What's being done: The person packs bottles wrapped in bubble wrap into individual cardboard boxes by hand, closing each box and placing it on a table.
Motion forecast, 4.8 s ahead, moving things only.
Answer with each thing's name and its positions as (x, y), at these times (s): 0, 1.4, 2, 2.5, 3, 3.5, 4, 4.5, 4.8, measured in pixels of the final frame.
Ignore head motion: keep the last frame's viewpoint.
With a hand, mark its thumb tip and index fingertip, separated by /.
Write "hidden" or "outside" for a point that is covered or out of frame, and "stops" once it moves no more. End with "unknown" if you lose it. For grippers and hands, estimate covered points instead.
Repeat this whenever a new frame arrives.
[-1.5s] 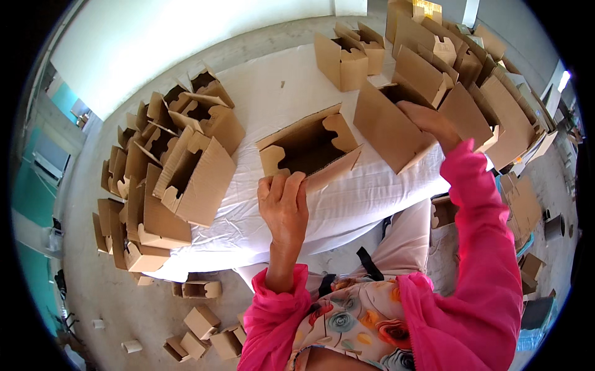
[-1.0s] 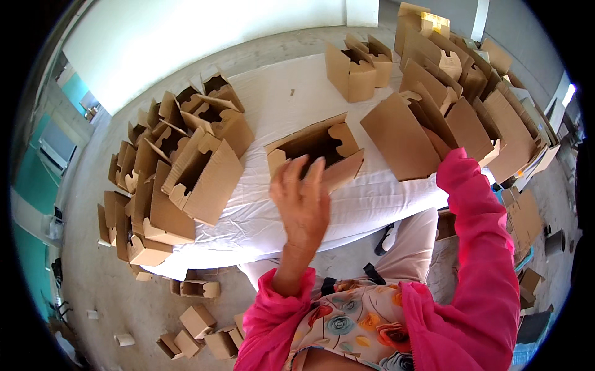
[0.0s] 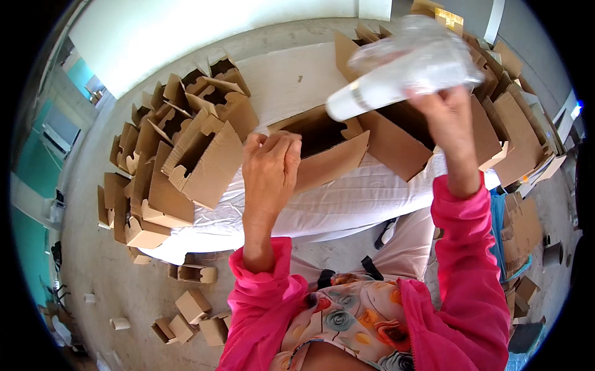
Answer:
brown cardboard box: (318, 147) (302, 160) (302, 161) (303, 165) (303, 170) (293, 108) (270, 89) stops
brown cardboard box: (400, 137) (400, 137) (400, 137) (400, 137) (400, 137) (400, 137) (400, 137) (400, 137) (383, 129)
bubble-wrapped white bottle: (404, 74) (295, 172) hidden hidden hidden hidden hidden hidden hidden
left hand: (300, 144)/(301, 143) (290, 190)/(273, 190) (276, 183)/(261, 168) (270, 177)/(264, 157) (260, 168)/(265, 160) (255, 181)/(253, 174) (269, 181)/(270, 173) (270, 183)/(269, 172) (325, 174)/(321, 150)
right hand: (401, 86)/(400, 68) (329, 152)/(322, 132) (339, 151)/(346, 119) (334, 151)/(335, 134) (339, 189)/(333, 156) (319, 144)/(334, 117) (276, 104)/(285, 81) (396, 142)/(404, 108) (397, 155)/(396, 149)

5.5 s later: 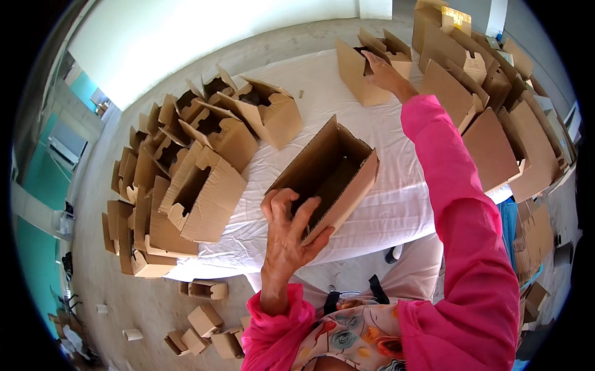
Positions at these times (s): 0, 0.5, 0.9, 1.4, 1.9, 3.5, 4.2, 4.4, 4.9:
brown cardboard box: (324, 178) (323, 181) (331, 182) (335, 183) (334, 180) (357, 200) (358, 205) (354, 201) (353, 203)
brown cardboard box: (363, 75) (396, 106) (413, 111) (414, 111) (410, 111) (406, 113) stops
bubble-wrapped white bottle: hidden hidden hidden hidden hidden (328, 209) (354, 212) (353, 209) hidden
left hand: (330, 229)/(315, 207) (326, 232)/(316, 215) (334, 230)/(324, 212) (338, 228)/(329, 212) (339, 223)/(331, 209) (343, 242)/(331, 243) (338, 238)/(331, 232) (339, 236)/(331, 227) (317, 212)/(302, 189)
right hand: (365, 75)/(363, 56) (411, 126)/(407, 120) (404, 100)/(403, 97) (401, 90)/(399, 85) (415, 86)/(409, 78) (341, 214)/(337, 206) (412, 208)/(413, 183) (399, 204)/(401, 182) (391, 183)/(395, 142)

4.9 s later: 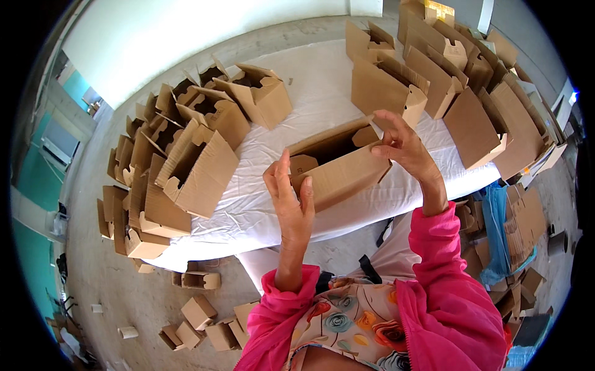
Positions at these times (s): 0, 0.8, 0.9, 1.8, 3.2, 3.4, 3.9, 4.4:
brown cardboard box: (337, 164) (330, 172) (329, 153) (260, 70) (268, 64) stops
brown cardboard box: (388, 93) (388, 93) (388, 93) (388, 93) (349, 167) (348, 179) (346, 178) (351, 170)
brown cardboard box: (370, 42) (370, 42) (370, 42) (370, 42) (370, 42) (369, 48) (372, 66) (388, 88)
left hand: (305, 178)/(290, 155) (278, 165)/(280, 156) (267, 170)/(268, 162) (284, 190)/(283, 182) (337, 199)/(334, 182) (335, 207)/(336, 185) (337, 209)/(337, 187) (343, 201)/(342, 187)
right hand: (374, 152)/(376, 117) (367, 196)/(367, 154) (365, 180)/(370, 137) (269, 73)/(279, 54) (377, 69)/(378, 61) (367, 51)/(374, 41) (380, 84)/(384, 81) (383, 76)/(378, 74)

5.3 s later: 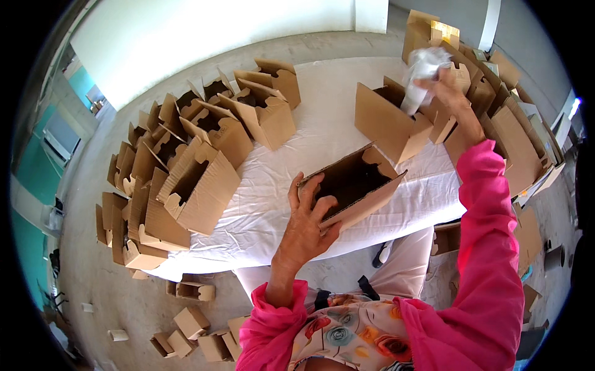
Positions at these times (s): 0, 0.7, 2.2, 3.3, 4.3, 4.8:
brown cardboard box: (353, 185) (345, 195) (314, 204) (299, 121) (288, 73) (302, 78)
bubble-wrapped white bottle: (421, 78) (347, 183) hidden hidden hidden hidden
left hand: (338, 223)/(336, 202) (335, 229)/(334, 217) (285, 224)/(263, 204) (261, 209)/(257, 200) (278, 213)/(278, 203) (275, 210)/(277, 203)
right hand: (416, 79)/(421, 70) (362, 196)/(350, 184) (350, 192)/(345, 173) (346, 143)/(358, 101) (300, 76)/(311, 58) (356, 101)/(363, 70)

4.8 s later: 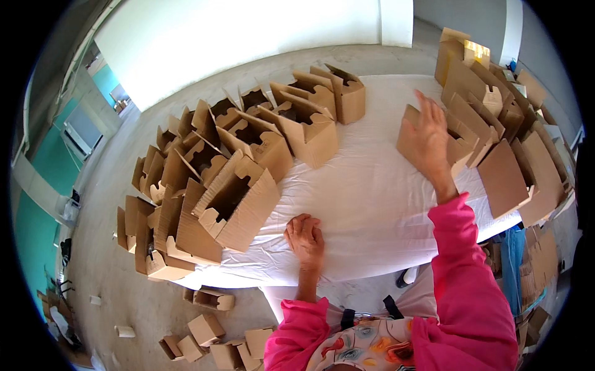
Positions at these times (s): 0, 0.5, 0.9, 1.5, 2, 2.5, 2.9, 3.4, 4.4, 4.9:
brown cardboard box: (430, 144) (405, 182) (386, 217) (374, 210) (382, 211) (385, 211) (388, 211) (384, 217) (372, 214) (365, 216)
brown cardboard box: (472, 128) (472, 128) (472, 128) (472, 131) (451, 150) (445, 152) (447, 157) stops
bubble-wrapped white bottle: hidden hidden hidden hidden hidden hidden (444, 123) (464, 153) (368, 225) hidden
left hand: (313, 228)/(317, 221) (343, 239)/(331, 211) (375, 256)/(376, 238) (363, 252)/(351, 240) (370, 250)/(358, 237) (377, 248)/(365, 237) (378, 247)/(367, 235) (377, 247)/(364, 234) (351, 249)/(348, 246) (341, 242)/(327, 227)
right hand: (403, 123)/(412, 92) (429, 196)/(425, 189) (412, 242)/(416, 235) (472, 124)/(480, 114) (450, 131)/(451, 132) (432, 143)/(429, 139) (446, 134)/(438, 124) (491, 165)/(494, 105) (423, 225)/(425, 198) (397, 201)/(402, 174)

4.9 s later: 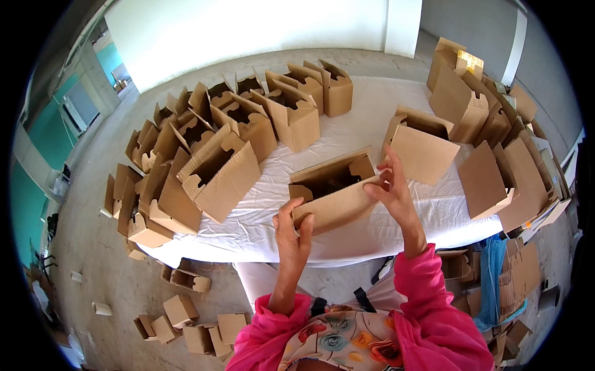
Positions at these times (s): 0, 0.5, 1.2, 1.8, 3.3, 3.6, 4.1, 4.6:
brown cardboard box: (335, 192) (336, 197) (290, 151) (295, 154) stops
brown cardboard box: (421, 147) (421, 147) (421, 147) (420, 148) (388, 199) (390, 201) (390, 202) (397, 201)
brown cardboard box: (486, 180) (486, 180) (486, 180) (486, 180) (481, 180) (484, 181) (480, 174) (464, 170)
left hand: (311, 217)/(299, 201) (304, 210)/(309, 197) (290, 220)/(283, 205) (296, 224)/(292, 209) (364, 234)/(368, 218) (366, 234)/(368, 218) (367, 234)/(369, 218) (379, 229)/(386, 200)
right hand: (368, 184)/(375, 160) (365, 206)/(367, 177) (305, 184)/(322, 151) (440, 167)/(446, 154) (487, 167)/(482, 167) (483, 166)/(477, 166) (486, 149)/(477, 141) (447, 158)/(442, 152)

